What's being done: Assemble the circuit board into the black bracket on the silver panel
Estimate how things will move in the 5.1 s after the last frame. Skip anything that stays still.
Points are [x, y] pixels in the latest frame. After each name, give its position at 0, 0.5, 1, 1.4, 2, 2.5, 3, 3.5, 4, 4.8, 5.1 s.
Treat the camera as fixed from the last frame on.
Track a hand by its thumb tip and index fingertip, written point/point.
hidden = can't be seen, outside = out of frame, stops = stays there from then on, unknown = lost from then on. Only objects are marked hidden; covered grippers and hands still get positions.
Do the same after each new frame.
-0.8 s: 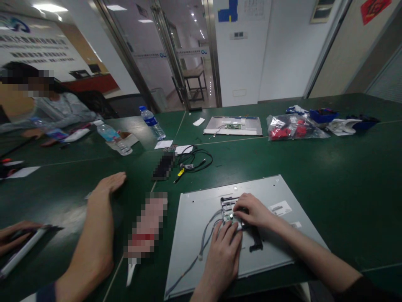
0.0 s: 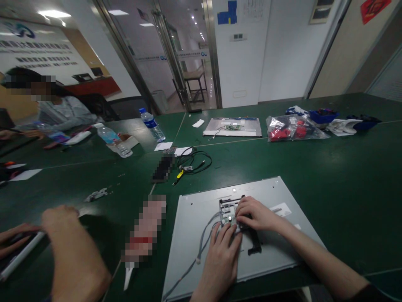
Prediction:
left hand: [235, 248]/[244, 236] [234, 246]/[242, 234] [235, 244]/[242, 238] [233, 237]/[241, 236] [230, 236]/[240, 232] [236, 237]/[240, 233] [234, 233]/[240, 232] [235, 236]/[240, 232] [238, 246]/[242, 233] [240, 254]/[246, 242] [241, 255]/[247, 242]
right hand: [237, 219]/[238, 224] [236, 220]/[236, 225] [236, 220]/[235, 224] [236, 221]/[235, 224] [237, 220]/[234, 223] [236, 220]/[234, 224] [237, 220]/[233, 223] [237, 219]/[234, 223] [237, 219]/[234, 223] [237, 220]/[235, 223] [238, 228]/[234, 223]

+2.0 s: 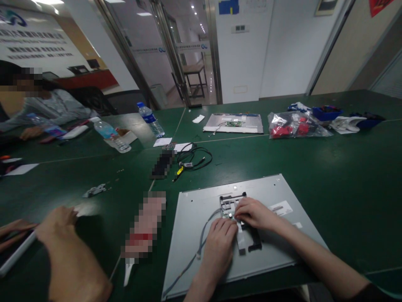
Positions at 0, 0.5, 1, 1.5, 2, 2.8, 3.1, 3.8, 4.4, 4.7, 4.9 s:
left hand: [231, 234]/[240, 230] [237, 235]/[241, 231] [235, 231]/[240, 231] [236, 234]/[241, 231] [238, 244]/[242, 231] [240, 253]/[247, 240] [242, 253]/[248, 241] [243, 256]/[249, 247] [242, 255]/[247, 240] stops
right hand: [237, 218]/[234, 221] [237, 218]/[234, 222] [237, 218]/[234, 221] [238, 217]/[234, 221] [238, 217]/[235, 221] [238, 218]/[235, 221] [238, 226]/[235, 221] [238, 230]/[234, 222] [240, 231]/[235, 221] [240, 232]/[236, 222] [239, 229]/[236, 222]

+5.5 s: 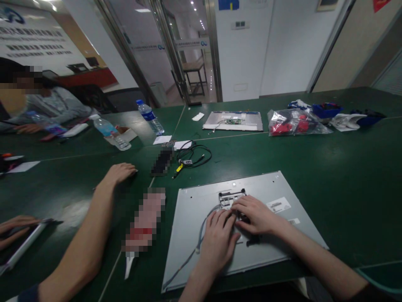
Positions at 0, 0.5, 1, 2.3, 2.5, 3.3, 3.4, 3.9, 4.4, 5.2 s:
left hand: [236, 232]/[238, 217] [236, 231]/[237, 212] [233, 231]/[235, 211] [236, 234]/[235, 210] [236, 233]/[235, 210] [234, 226]/[239, 217] [234, 225]/[239, 216] [235, 222]/[239, 216] stops
right hand: [239, 224]/[231, 213] [243, 231]/[237, 223] [243, 241]/[237, 230] [244, 243]/[237, 229] [245, 243]/[238, 230] [244, 247]/[238, 231] [242, 248]/[237, 231] [235, 253]/[236, 230] [239, 254]/[238, 234] [242, 259]/[239, 240]

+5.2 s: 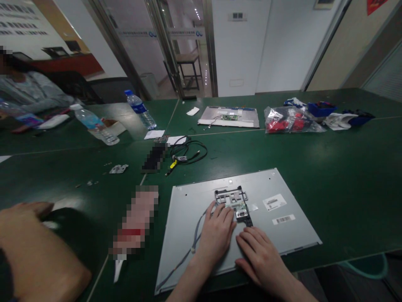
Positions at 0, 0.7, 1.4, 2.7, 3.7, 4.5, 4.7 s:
right hand: [239, 258]/[235, 239] [237, 249]/[233, 232] [236, 249]/[232, 231] [235, 248]/[232, 229] [233, 245]/[232, 227] stops

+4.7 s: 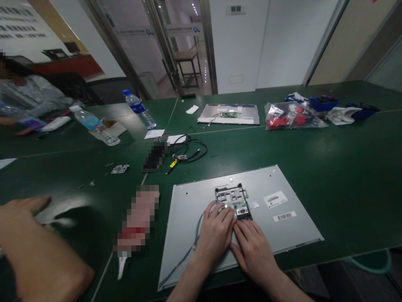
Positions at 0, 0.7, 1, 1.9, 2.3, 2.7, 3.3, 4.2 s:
right hand: [235, 242]/[231, 225] [242, 254]/[236, 239] [240, 252]/[235, 237] [236, 254]/[236, 238] [236, 251]/[235, 236] [230, 244]/[233, 226] stops

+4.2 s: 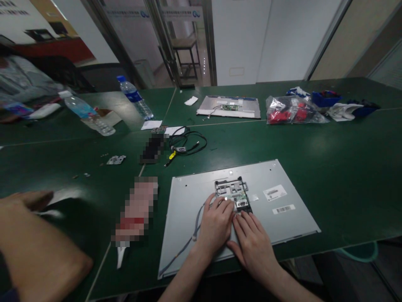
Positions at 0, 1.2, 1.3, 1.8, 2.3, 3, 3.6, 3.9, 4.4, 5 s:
green circuit board with white ribbon cable: [236, 201] [235, 202] [236, 202] [236, 202] [236, 202] [236, 202] [235, 204] [232, 202] [228, 201] [227, 199]
left hand: [232, 212]/[237, 205] [233, 212]/[237, 205] [233, 212]/[237, 205] [232, 212]/[236, 206] [233, 211]/[236, 205] [234, 212]/[237, 203] [233, 219]/[237, 211] [235, 223]/[239, 215] [235, 226]/[239, 218] [236, 227]/[238, 219]
right hand: [229, 238]/[232, 219] [231, 244]/[235, 224] [230, 243]/[235, 223] [229, 242]/[233, 221] [232, 249]/[235, 229] [240, 252]/[236, 236] [243, 226]/[237, 214] [237, 206]/[231, 198] [232, 199]/[231, 198] [231, 198]/[230, 197]

